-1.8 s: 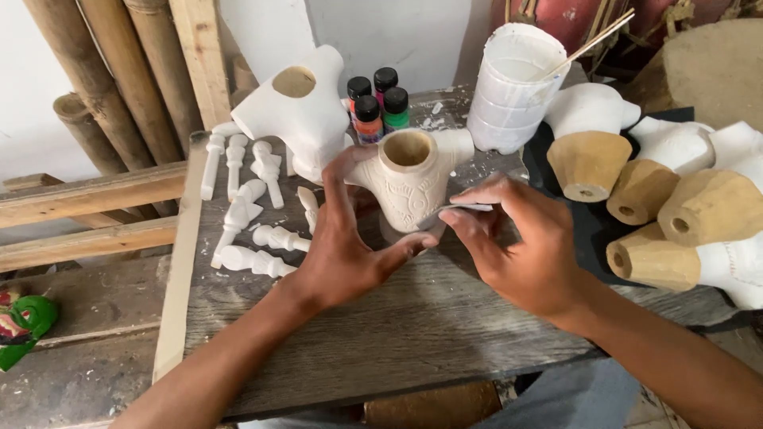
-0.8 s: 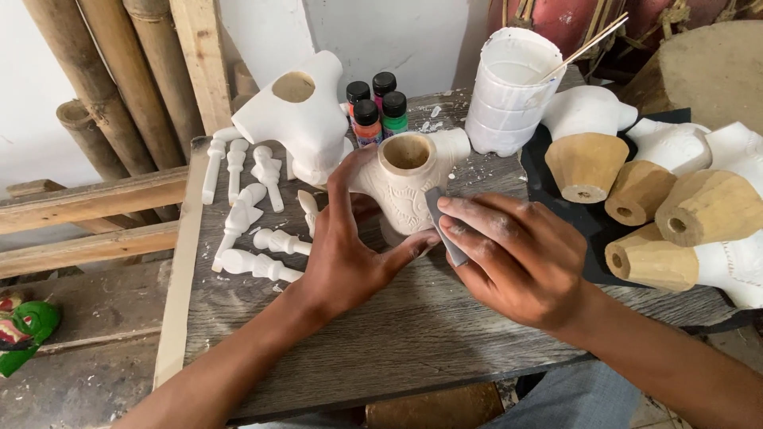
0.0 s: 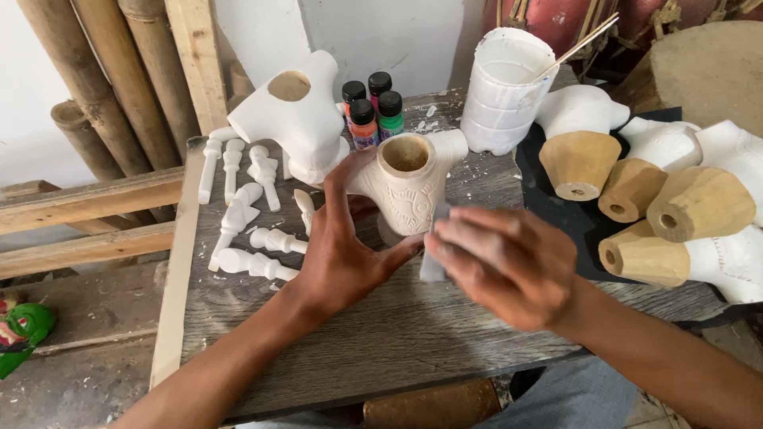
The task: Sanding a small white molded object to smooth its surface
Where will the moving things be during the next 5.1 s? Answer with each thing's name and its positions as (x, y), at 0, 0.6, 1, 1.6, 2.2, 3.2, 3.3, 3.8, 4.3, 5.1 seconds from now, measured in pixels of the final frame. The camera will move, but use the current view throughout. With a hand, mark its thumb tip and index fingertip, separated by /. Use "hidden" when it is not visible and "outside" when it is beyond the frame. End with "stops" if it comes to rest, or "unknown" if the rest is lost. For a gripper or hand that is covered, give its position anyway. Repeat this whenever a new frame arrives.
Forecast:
small gray sandpaper piece: (435, 244) (435, 221) (428, 233) (474, 190) (456, 212) (458, 208) (456, 217) (452, 217) (452, 222) (449, 212)
right hand: (419, 262)/(434, 246) (450, 210)/(449, 206) (442, 235)/(451, 236) (477, 199)/(495, 177) (458, 201)/(477, 230) (461, 194)/(482, 221) (457, 204)/(486, 226) (455, 204)/(486, 229) (452, 214)/(472, 238) (450, 208)/(468, 232)

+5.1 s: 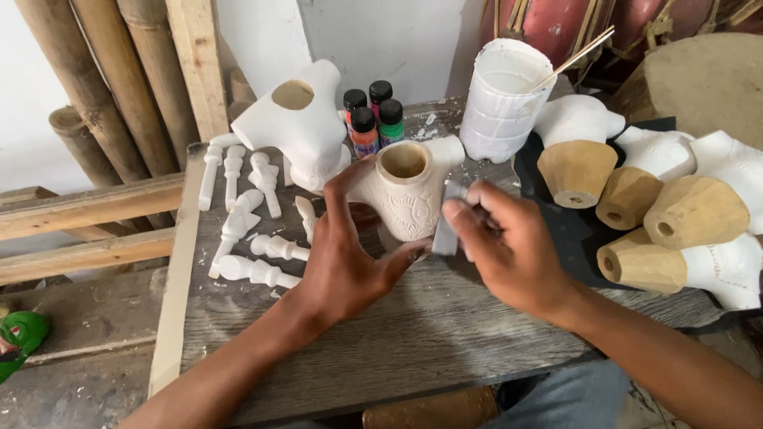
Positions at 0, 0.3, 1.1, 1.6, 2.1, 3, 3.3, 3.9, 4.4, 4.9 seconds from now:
small gray sandpaper piece: (447, 220) (454, 217) (454, 217) (450, 226) (450, 223) (456, 215) (486, 185) (453, 218) (446, 221) (454, 209)
right hand: (448, 217)/(466, 240) (454, 205)/(475, 230) (454, 209)/(476, 235) (450, 216)/(487, 243) (448, 215)/(478, 241) (455, 208)/(469, 232) (480, 185)/(490, 189) (460, 208)/(461, 215) (454, 217)/(455, 215) (463, 209)/(463, 210)

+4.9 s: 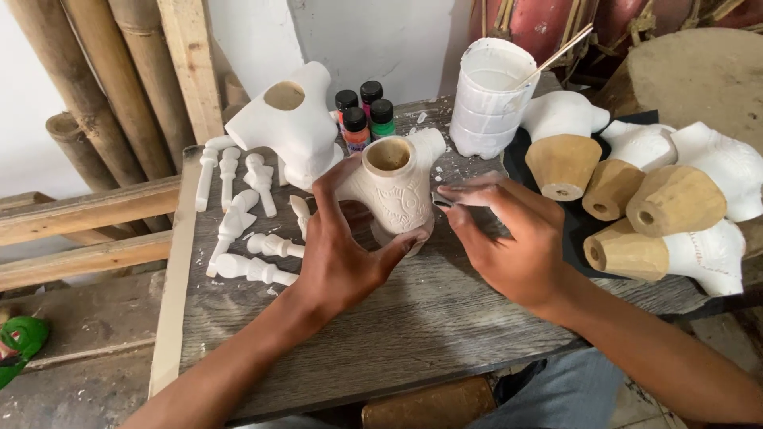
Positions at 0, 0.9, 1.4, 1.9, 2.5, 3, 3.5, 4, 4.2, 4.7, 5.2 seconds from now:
small gray sandpaper piece: (444, 200) (442, 197) (445, 194) (435, 216) (444, 206) (440, 220) (446, 204) (432, 204) (435, 209) (415, 224) (412, 228)
left hand: (422, 239)/(354, 164) (424, 239)/(358, 160) (427, 240)/(358, 162) (425, 241)/(358, 167) (429, 241)/(363, 163) (429, 243)/(359, 167) (427, 239)/(362, 163) (424, 243)/(355, 166) (423, 243)/(357, 163) (409, 232)/(354, 162) (408, 237)/(354, 162)
right hand: (452, 200)/(452, 201) (449, 200)/(460, 206) (448, 198)/(456, 199) (436, 218)/(447, 218) (445, 208)/(460, 209) (436, 220)/(446, 216) (444, 201)/(456, 199) (436, 215)/(446, 206) (448, 202)/(452, 208) (427, 215)/(430, 220) (421, 226)/(420, 226)

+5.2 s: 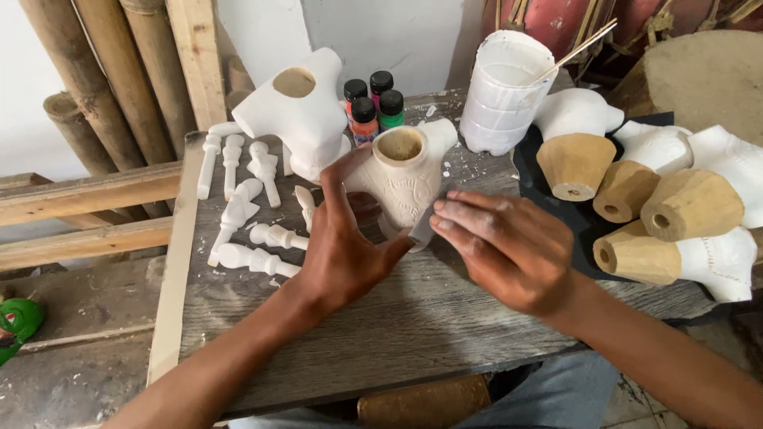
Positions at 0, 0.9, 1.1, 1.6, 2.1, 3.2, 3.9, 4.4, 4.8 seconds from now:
cream carved puppet torso: (403, 179) (401, 178) (402, 179) (402, 178) (400, 178) (408, 180) (418, 186) stops
small gray sandpaper piece: (424, 224) (431, 220) (431, 224) (431, 222) (430, 224) (460, 191) (470, 181) (466, 181) (470, 170)
left hand: (417, 233)/(364, 153) (421, 230)/(360, 155) (421, 232)/(363, 157) (423, 232)/(358, 157) (423, 228)/(361, 156) (427, 238)/(359, 164) (432, 242)/(373, 165) (429, 239)/(366, 159) (431, 243)/(371, 166)
right hand: (433, 223)/(433, 222) (460, 230)/(438, 218) (439, 239)/(443, 224) (437, 230)/(438, 220) (462, 240)/(435, 220) (472, 194)/(463, 189) (470, 190)/(484, 193) (465, 194)/(477, 195) (466, 191)/(474, 191)

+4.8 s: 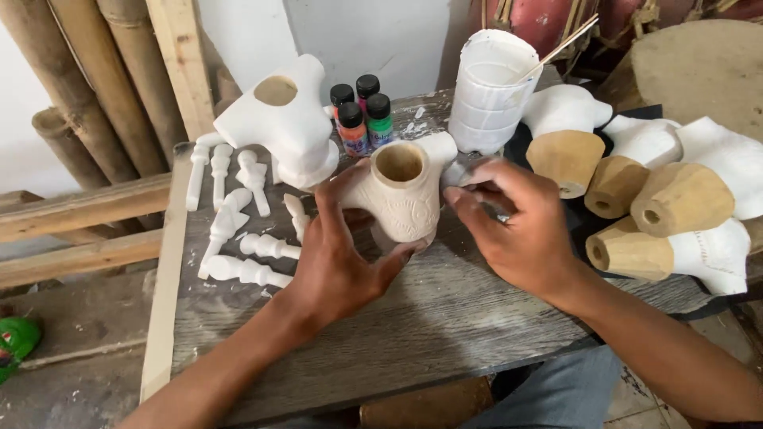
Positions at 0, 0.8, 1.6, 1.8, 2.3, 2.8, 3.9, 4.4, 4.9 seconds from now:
right hand: (453, 195)/(462, 195) (449, 205)/(452, 198) (459, 198)/(467, 201) (449, 205)/(457, 202) (453, 200)/(465, 206) (458, 193)/(470, 199) (447, 206)/(457, 212) (457, 193)/(463, 196) (450, 195)/(453, 196)

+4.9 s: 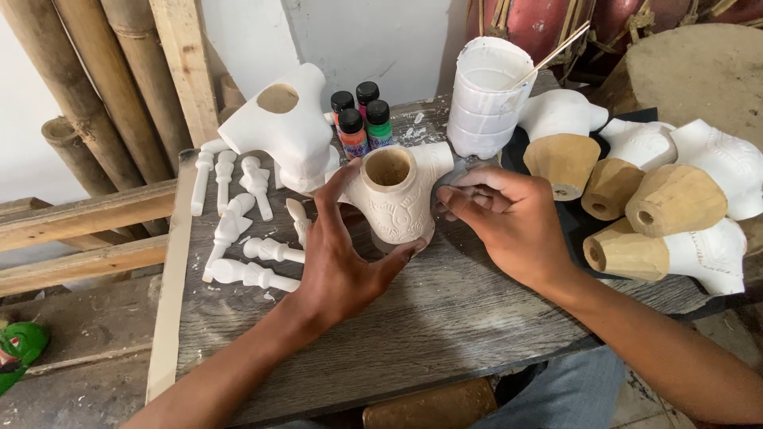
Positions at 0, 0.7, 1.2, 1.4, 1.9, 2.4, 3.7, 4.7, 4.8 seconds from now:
cream carved puppet torso: (393, 197) (395, 201) (376, 196) (382, 194) (387, 194) (393, 205) (409, 211) (401, 210) (401, 211)
small gray sandpaper piece: (448, 182) (454, 191) (445, 209) (443, 204) (440, 213) (439, 202) (453, 206) (448, 206) (468, 170)
left hand: (414, 244)/(349, 168) (410, 248)/(350, 166) (417, 242)/(346, 151) (410, 234)/(350, 148) (402, 238)/(364, 154) (411, 238)/(376, 163) (406, 252)/(394, 168) stops
right hand: (442, 197)/(445, 198) (443, 203)/(453, 201) (434, 215)/(437, 212) (432, 217)/(430, 207) (435, 225)/(447, 223) (440, 215)/(452, 212) (440, 217)/(444, 214) (443, 210)/(451, 213) (464, 180)/(476, 197)

